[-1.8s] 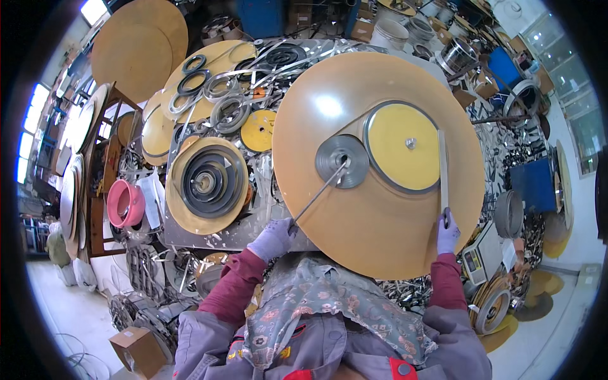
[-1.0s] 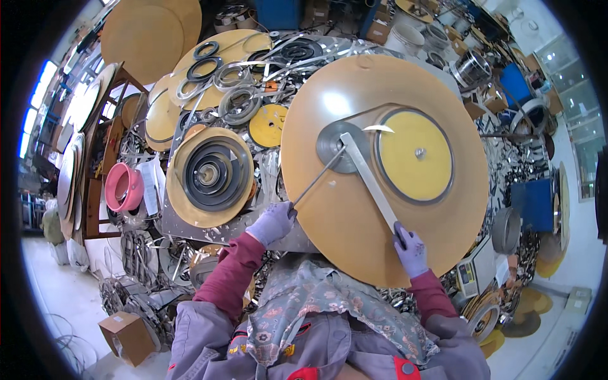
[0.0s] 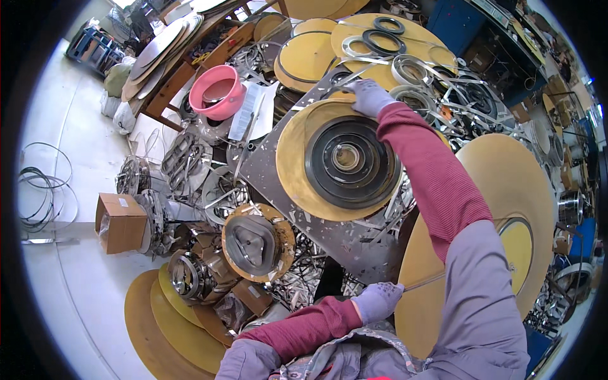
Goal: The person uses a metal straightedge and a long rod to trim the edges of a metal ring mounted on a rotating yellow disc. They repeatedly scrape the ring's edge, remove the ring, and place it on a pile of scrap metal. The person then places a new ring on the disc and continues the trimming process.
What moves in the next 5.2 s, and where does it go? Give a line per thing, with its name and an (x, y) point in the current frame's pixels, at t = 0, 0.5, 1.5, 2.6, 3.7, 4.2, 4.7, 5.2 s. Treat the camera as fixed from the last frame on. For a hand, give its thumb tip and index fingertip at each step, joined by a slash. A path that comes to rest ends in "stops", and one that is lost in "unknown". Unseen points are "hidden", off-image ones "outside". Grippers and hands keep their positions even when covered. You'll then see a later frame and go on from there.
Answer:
flat metal straightedge: (350, 87) (467, 144) (545, 347) (514, 262) stops
long thin metal rod: (425, 281) (432, 269) (426, 256) (428, 257) (429, 251) (430, 254) stops
thin metal strip: (328, 95) (408, 132) (495, 194) (484, 187) stops
left hand: (395, 300)/(394, 294) (391, 293)/(387, 287) (380, 271)/(376, 267) (382, 271)/(379, 269) (386, 271)/(380, 266) (387, 273)/(383, 268) stops
right hand: (353, 98)/(346, 94) (473, 147)/(468, 141) (542, 353)/(544, 346) (502, 290)/(507, 284) (500, 290)/(505, 284) (501, 292)/(505, 286) (499, 292)/(505, 286) (496, 290)/(504, 287)

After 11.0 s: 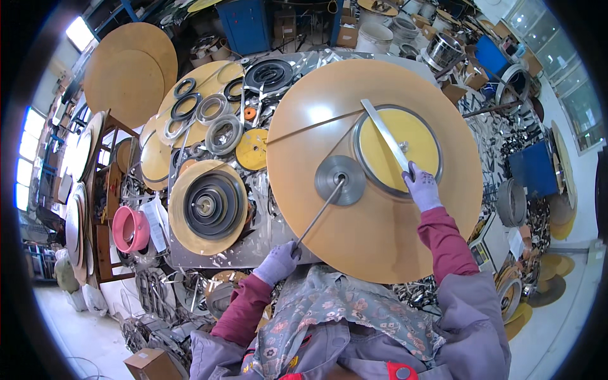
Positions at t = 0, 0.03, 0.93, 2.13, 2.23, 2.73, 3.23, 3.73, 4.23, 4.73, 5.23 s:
flat metal straightedge: (393, 145) (393, 146) (395, 146) (395, 147) (395, 148) (413, 136) (282, 175) (177, 215) (258, 135) (431, 98) (410, 81)
long thin metal rod: (320, 213) (320, 213) (318, 210) (320, 210) (319, 212) (318, 209) (320, 210) (325, 238) (325, 213) (321, 211) (314, 200)
thin metal strip: hidden hidden hidden hidden hidden hidden hidden (169, 189) (231, 159) (314, 103) hidden
left hand: (299, 252)/(296, 252) (299, 252)/(296, 252) (298, 250)/(295, 250) (298, 250)/(296, 250) (298, 251)/(295, 252) (297, 247)/(295, 247) (306, 252)/(303, 250) (319, 257)/(318, 252) (311, 253)/(307, 249) (300, 251)/(296, 251) (294, 242)/(290, 242)
right hand: (405, 174)/(411, 166) (405, 175)/(411, 166) (406, 175)/(413, 165) (407, 178)/(415, 167) (408, 178)/(415, 166) (426, 161)/(430, 154) (297, 130)/(292, 127) (178, 201)/(177, 209) (273, 127)/(269, 126) (436, 107)/(438, 92) (422, 90)/(423, 80)

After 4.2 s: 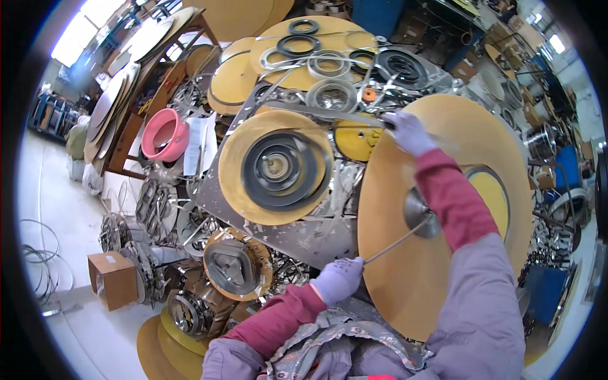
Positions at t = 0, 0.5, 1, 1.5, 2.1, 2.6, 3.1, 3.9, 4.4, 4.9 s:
flat metal straightedge: (371, 122) (531, 194) (529, 171) (310, 94) (426, 131) (552, 222) (528, 292) (485, 206) (477, 214) (437, 242)
long thin metal rod: (395, 243) (393, 239) (391, 224) (379, 250) (387, 265) (389, 253) (377, 262) (391, 224) (396, 228) (394, 219)
thin metal strip: (328, 128) (438, 127) hidden hidden hidden hidden hidden hidden hidden hidden
thin metal strip: hidden hidden hidden (295, 114) (382, 132) (430, 125) (440, 154) hidden hidden hidden
left hand: (359, 273)/(356, 267) (351, 267)/(346, 264) (349, 254)/(345, 251) (349, 275)/(346, 271) (341, 293)/(338, 287) (343, 275)/(339, 271) (332, 282)/(327, 277) (347, 252)/(345, 248) (354, 254)/(351, 251) (355, 249)/(350, 246)
right hand: (391, 125)/(387, 121) (530, 205)/(538, 193) (534, 188)/(538, 178) (342, 106)/(335, 101) (444, 143)/(440, 137) (552, 230)/(557, 221) (531, 296)/(528, 289) (481, 236)/(485, 229) (475, 252)/(480, 242) (437, 289)/(444, 275)

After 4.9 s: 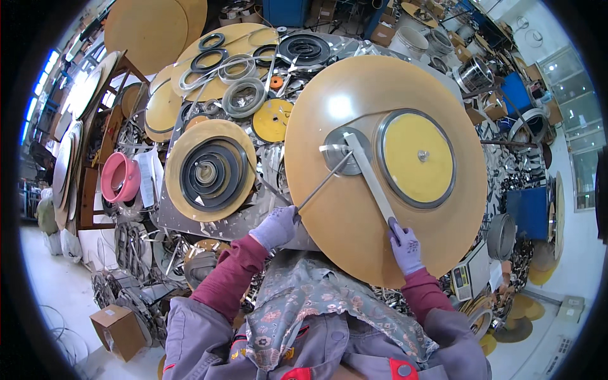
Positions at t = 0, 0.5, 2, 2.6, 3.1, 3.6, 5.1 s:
flat metal straightedge: (376, 190) (348, 107) (472, 241) (390, 210) (416, 144) (413, 147) (416, 150)
long thin metal rod: (324, 181) (330, 188) (316, 180) (317, 198) (325, 202) stops
left hand: (298, 219)/(294, 218) (306, 225)/(303, 225) (288, 219)/(284, 217) (288, 235)/(284, 234) (297, 239)/(293, 238) stops
right hand: (395, 234)/(395, 218) (361, 159)/(359, 146) (472, 267)/(471, 265) (398, 238)/(394, 226) (420, 171)/(421, 164) (417, 171)/(419, 162) (420, 174)/(425, 168)

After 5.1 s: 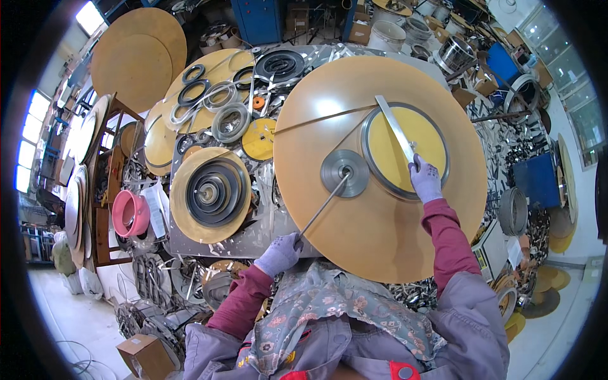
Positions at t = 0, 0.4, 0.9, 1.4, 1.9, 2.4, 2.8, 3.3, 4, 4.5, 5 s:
flat metal straightedge: (404, 142) (402, 141) (400, 142) (403, 142) (402, 143) (344, 139) (211, 244) (179, 178) (437, 95) (489, 119) (511, 167)
long thin metal rod: (324, 206) (325, 207) (320, 206) (326, 209) (329, 211) (329, 205) (327, 221) (329, 221) (323, 204) (315, 191) (317, 202)
thin metal strip: hidden hidden hidden hidden hidden hidden (178, 216) (232, 143) (302, 75) (326, 98) (324, 96)
left hand: (301, 245)/(298, 244) (302, 246)/(299, 245) (299, 244)/(296, 243) (303, 247)/(299, 246) (305, 248)/(301, 247) (311, 244)/(309, 240) (320, 246)/(319, 241) (323, 246)/(320, 242) (297, 244)/(294, 243) (292, 230)/(290, 231) (289, 240)/(287, 238)
right hand: (412, 165)/(416, 158) (410, 165)/(415, 158) (409, 165)/(415, 156) (412, 167)/(417, 158) (413, 169)/(418, 160) (372, 162)/(369, 148) (211, 234)/(210, 237) (190, 160)/(185, 164) (449, 100)/(441, 89) (490, 124)/(490, 115) (500, 180)/(497, 177)

